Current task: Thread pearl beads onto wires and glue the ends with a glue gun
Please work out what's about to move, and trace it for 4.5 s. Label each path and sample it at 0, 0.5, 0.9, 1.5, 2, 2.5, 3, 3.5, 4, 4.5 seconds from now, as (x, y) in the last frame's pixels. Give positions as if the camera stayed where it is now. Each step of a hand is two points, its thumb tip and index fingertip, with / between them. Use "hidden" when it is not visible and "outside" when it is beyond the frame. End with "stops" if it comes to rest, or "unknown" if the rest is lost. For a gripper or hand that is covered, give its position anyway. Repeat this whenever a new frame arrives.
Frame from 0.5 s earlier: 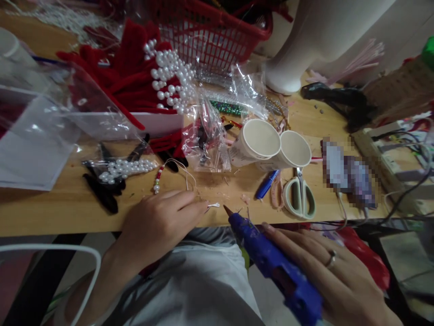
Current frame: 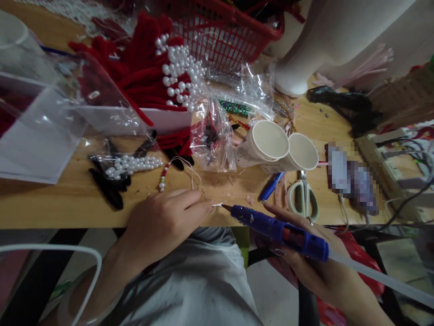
blue hot glue gun: (281, 234) (278, 231) (275, 230) (277, 228) (277, 228) (272, 224) (280, 227) (276, 227) (272, 229) (273, 225)

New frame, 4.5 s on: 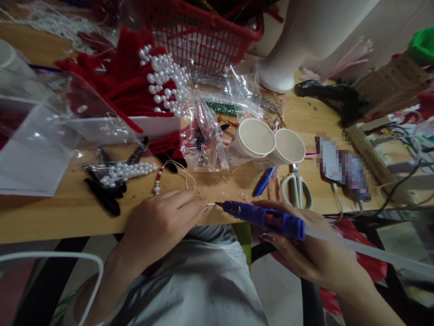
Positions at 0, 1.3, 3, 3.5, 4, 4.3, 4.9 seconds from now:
blue hot glue gun: (266, 218) (270, 212) (386, 167) (335, 146) (331, 146) stops
thin cord strung with red and white beads: (167, 164) (168, 164) (169, 163) (171, 165) (173, 166) (177, 167) (177, 169)
right hand: (272, 228)/(258, 208) (270, 220)/(259, 208) (371, 165)/(359, 176) (323, 144)/(326, 160) unknown

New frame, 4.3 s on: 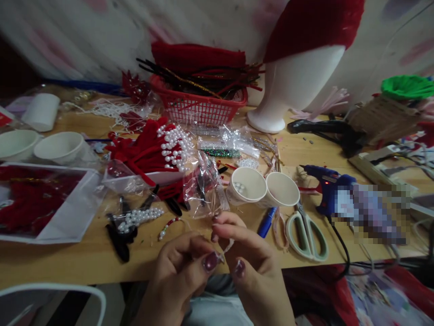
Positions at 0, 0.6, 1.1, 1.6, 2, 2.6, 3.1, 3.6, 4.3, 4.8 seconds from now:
thin cord strung with red and white beads: (176, 220) (177, 222) (175, 222) (173, 224) (170, 227) (173, 229) (173, 232) (177, 233) (183, 238) (188, 241)
left hand: (223, 250)/(210, 261) (229, 254)/(215, 265) (230, 253)/(214, 265) (228, 266)/(222, 276) (234, 265)/(218, 276) (211, 251)/(202, 265) (226, 263)/(215, 274) (239, 271)/(229, 282) unknown
right hand: (231, 269)/(218, 230) (239, 253)/(234, 250) (237, 254)/(233, 251) (228, 266)/(245, 276) (237, 270)/(237, 266) (343, 267)/(338, 286) (290, 255)/(265, 309) (233, 282)/(242, 275) (261, 280)/(264, 273) (258, 283)/(266, 285)

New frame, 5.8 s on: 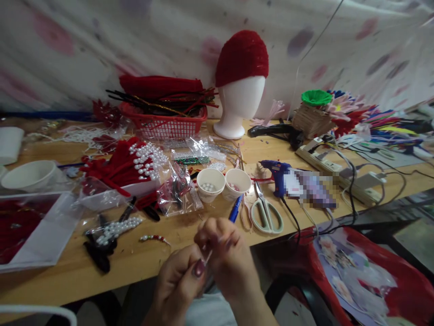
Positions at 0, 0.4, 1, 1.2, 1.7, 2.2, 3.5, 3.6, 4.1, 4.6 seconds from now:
thin cord strung with red and white beads: (160, 238) (156, 242) (155, 240) (155, 241) (151, 271) (153, 283) (157, 281) (158, 285) (156, 298) (156, 285)
left hand: (199, 256)/(188, 292) (182, 232)/(169, 270) (196, 238)/(184, 276) (198, 236)/(183, 271) (180, 239)/(155, 271) (189, 246)/(165, 268) (174, 222)/(161, 262) (178, 226)/(163, 264) (191, 240)/(171, 279) (179, 240)/(167, 271)
right hand: (230, 238)/(231, 249) (253, 227)/(252, 234) (201, 241)/(195, 247) (205, 233)/(197, 247) (211, 239)/(201, 238) (202, 252)/(192, 264) (215, 226)/(211, 245) (215, 231)/(214, 260) (182, 255)/(188, 254) (174, 261)/(190, 261)

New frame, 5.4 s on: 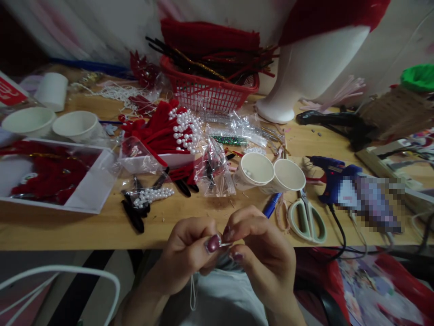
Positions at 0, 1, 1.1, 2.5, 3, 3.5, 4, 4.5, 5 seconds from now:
thin cord strung with red and white beads: (193, 279) (203, 275) (203, 275) (201, 257) (219, 262) (228, 215) (226, 230) (211, 225) (213, 229)
left hand: (235, 231)/(196, 258) (229, 225)/(210, 250) (229, 224)/(211, 249) (218, 203)/(198, 238) (233, 213)/(219, 242) (215, 204)/(208, 191) (207, 196)/(211, 187) (207, 196)/(216, 189) (209, 203)/(214, 176)
right hand: (233, 249)/(228, 244) (235, 225)/(230, 235) (235, 224)/(231, 234) (277, 230)/(258, 249) (238, 215)/(233, 215) (259, 211)/(256, 207) (221, 236)/(216, 234) (210, 233)/(198, 249) (216, 231)/(214, 259)

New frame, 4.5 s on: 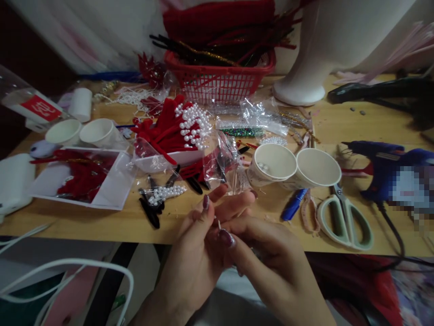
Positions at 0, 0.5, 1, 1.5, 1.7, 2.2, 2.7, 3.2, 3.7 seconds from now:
thin cord strung with red and white beads: (220, 226) (220, 232) (221, 233) (222, 241) (221, 242) (221, 227) (223, 232) (207, 245) (249, 217)
left hand: (215, 195)/(226, 186) (214, 204)/(223, 173) (215, 212)/(221, 180) (223, 220)/(224, 186) (226, 227)/(224, 190) (210, 208)/(218, 183) (220, 211)/(225, 187) (140, 201)/(149, 207) (237, 205)/(240, 205)
right hand: (219, 235)/(206, 252) (224, 234)/(224, 264) (226, 231)/(231, 260) (224, 230)/(228, 262) (227, 233)/(223, 266) (226, 226)/(226, 246) (224, 225)/(235, 250) (269, 223)/(273, 223) (257, 220)/(260, 227)

